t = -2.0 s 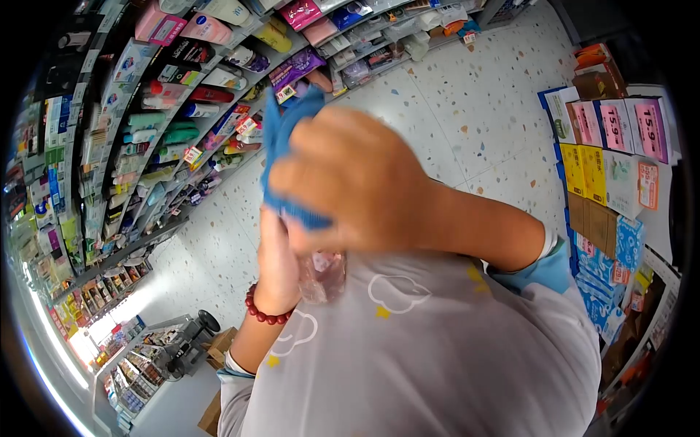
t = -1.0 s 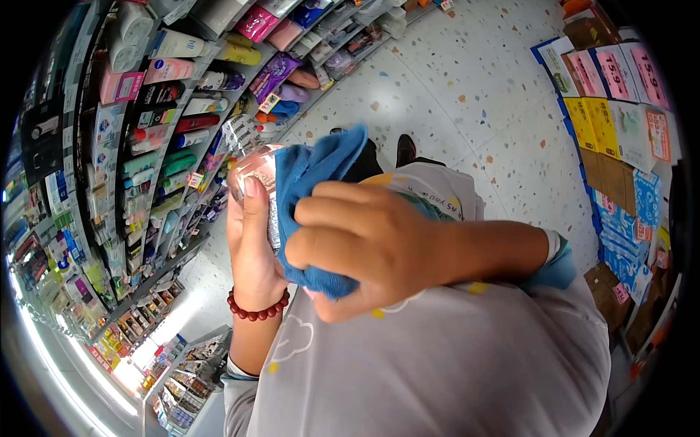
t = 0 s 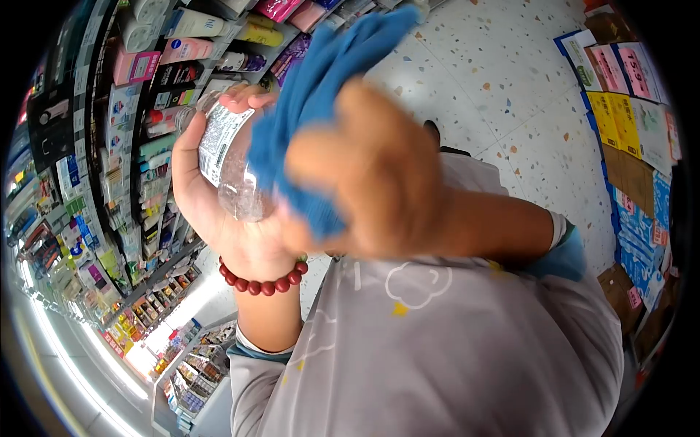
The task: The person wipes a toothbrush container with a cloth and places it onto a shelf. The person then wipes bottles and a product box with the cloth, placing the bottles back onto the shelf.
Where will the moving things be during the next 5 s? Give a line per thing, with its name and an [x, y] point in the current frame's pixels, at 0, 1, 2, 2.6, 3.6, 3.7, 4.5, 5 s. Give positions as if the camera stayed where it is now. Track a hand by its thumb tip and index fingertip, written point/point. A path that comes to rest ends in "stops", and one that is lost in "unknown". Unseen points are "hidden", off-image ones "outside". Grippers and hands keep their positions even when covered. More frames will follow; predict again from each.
pink Listerine mouthwash bottle: [227, 151] [232, 163] [280, 137] [308, 185] [307, 190] [307, 192] [301, 188] [336, 206]
blue cloth: [306, 115] [305, 163] [319, 124] [328, 105] [309, 129] [314, 114] [337, 194] [338, 143]
left hand: [198, 122]/[223, 103] [168, 188]/[236, 113] [230, 166]/[316, 127] [253, 171]/[328, 140] [249, 152]/[313, 133] [245, 149]/[316, 130] [251, 158]/[313, 138] [324, 194]/[362, 179]
right hand: [282, 207]/[283, 162] [295, 259]/[287, 235] [287, 205]/[289, 159] [313, 127]/[326, 90] [308, 154]/[308, 115] [307, 154]/[306, 115] [349, 283]/[326, 249] [338, 139]/[338, 121]

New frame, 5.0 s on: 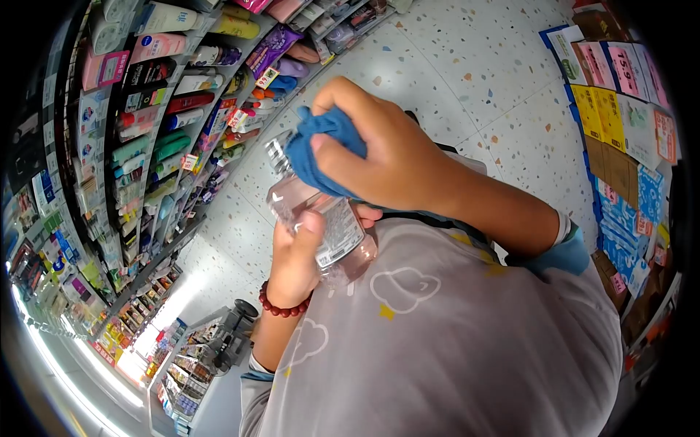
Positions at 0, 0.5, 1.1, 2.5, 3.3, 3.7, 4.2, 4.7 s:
pink Listerine mouthwash bottle: [323, 219] [322, 222] [390, 235] [389, 210] [206, 120] [232, 82] [207, 77] [206, 110]
blue cloth: [323, 151] [340, 162] [406, 189] [360, 151] [202, 69] [136, 107] [172, 76] [141, 110]
left hand: [310, 210]/[348, 186] [351, 214]/[357, 191] [406, 245]/[412, 210] [397, 239]/[393, 195] [218, 115]/[238, 109] [241, 70]/[255, 77] [218, 102]/[232, 98] [223, 119]/[235, 94]
right hand: [323, 147]/[322, 126] [338, 190]/[330, 151] [377, 203]/[366, 187] [388, 104]/[361, 121] [203, 69]/[199, 52] [150, 107]/[124, 104] [159, 89]/[172, 96] [125, 88]/[138, 86]

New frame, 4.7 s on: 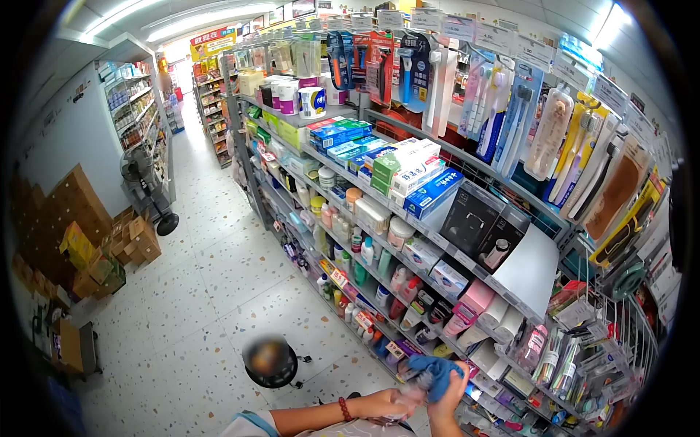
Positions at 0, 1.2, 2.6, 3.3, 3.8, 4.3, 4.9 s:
pink Listerine mouthwash bottle: [411, 393] [380, 397] outside outside outside outside outside
blue cloth: [433, 374] [370, 414] outside outside outside outside outside
left hand: [407, 415]/[415, 408] [362, 383]/[389, 393] [344, 424]/[357, 430] [374, 427]/[385, 434] [364, 418]/[397, 430] [374, 434]/[381, 433] outside
right hand: [453, 372]/[448, 372] outside/[372, 432] outside outside outside outside outside

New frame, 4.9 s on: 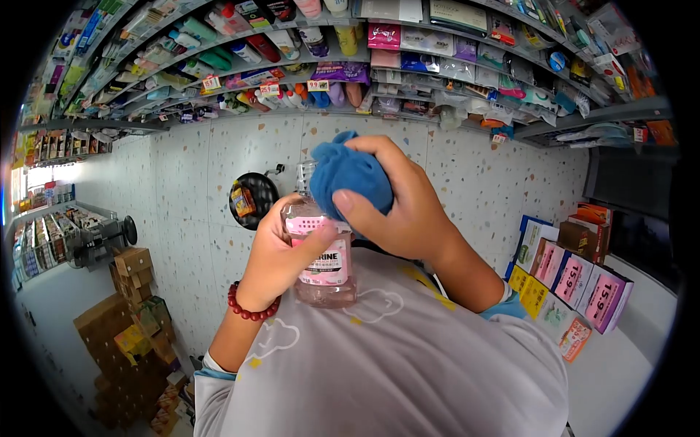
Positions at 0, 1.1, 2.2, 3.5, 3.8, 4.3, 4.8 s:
pink Listerine mouthwash bottle: [320, 249] [298, 194] [317, 181] [361, 228] [319, 222] [306, 176] [283, 177]
blue cloth: [350, 178] [311, 234] [311, 223] [357, 185] [342, 162] [333, 179] [333, 172]
left hand: [330, 230]/[316, 196] [265, 175]/[319, 174] [277, 181]/[334, 181] [382, 259]/[372, 206] [316, 229]/[337, 211] [286, 166]/[345, 173] [249, 142]/[299, 143]
right hand: [342, 195]/[350, 152] [327, 296]/[317, 270] [330, 292]/[316, 262] [361, 195]/[365, 178] [351, 197]/[347, 170] [320, 235]/[322, 204] [325, 221]/[326, 201]

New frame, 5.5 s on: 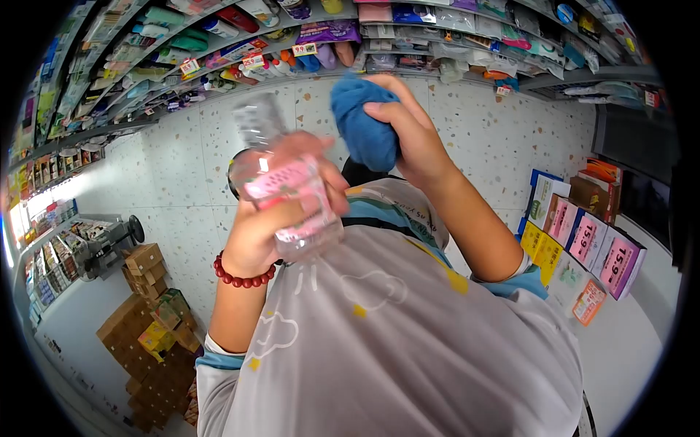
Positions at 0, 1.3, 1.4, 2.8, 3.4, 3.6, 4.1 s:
pink Listerine mouthwash bottle: [290, 194] [365, 187] [359, 179] outside outside outside hidden
blue cloth: [363, 122] [377, 112] [392, 97] outside outside outside outside
left hand: [310, 198]/[324, 141] [374, 228]/[391, 176] [374, 217]/[386, 169] [389, 56]/[420, 40] outside unknown
right hand: [372, 105]/[355, 88] [425, 101]/[374, 91] [435, 111]/[400, 89] [329, 25]/[319, 3] outside outside outside

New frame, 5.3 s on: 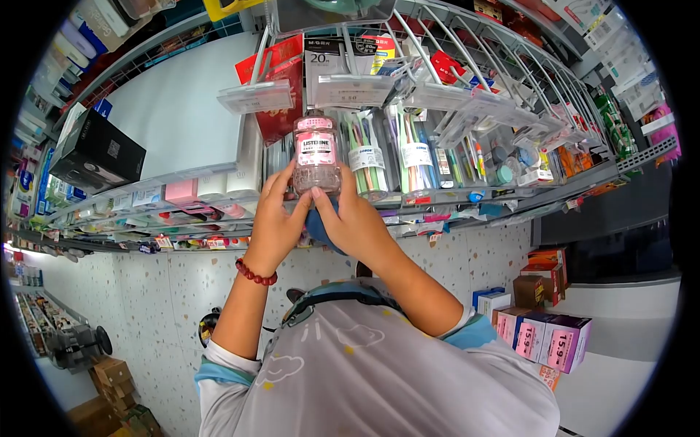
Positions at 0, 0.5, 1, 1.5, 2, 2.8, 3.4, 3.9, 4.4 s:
blue cloth: [322, 229] [323, 231] [339, 256] [311, 288] [308, 295] [311, 294] [311, 291] [287, 297] [312, 312]
left hand: [309, 195]/[297, 161] [311, 199]/[292, 164] [307, 248]/[285, 215] [309, 300]/[306, 283] [300, 308]/[298, 296] [303, 306]/[301, 296] [304, 302]/[301, 295] [275, 312]/[272, 292] [293, 332]/[292, 310]
right hand: [319, 193]/[344, 166] [317, 199]/[343, 165] [336, 244]/[357, 208] [311, 266]/[315, 238] [306, 193]/[299, 158] [320, 194]/[328, 152] [327, 192]/[334, 158] [299, 273]/[282, 275] [310, 281]/[294, 287]

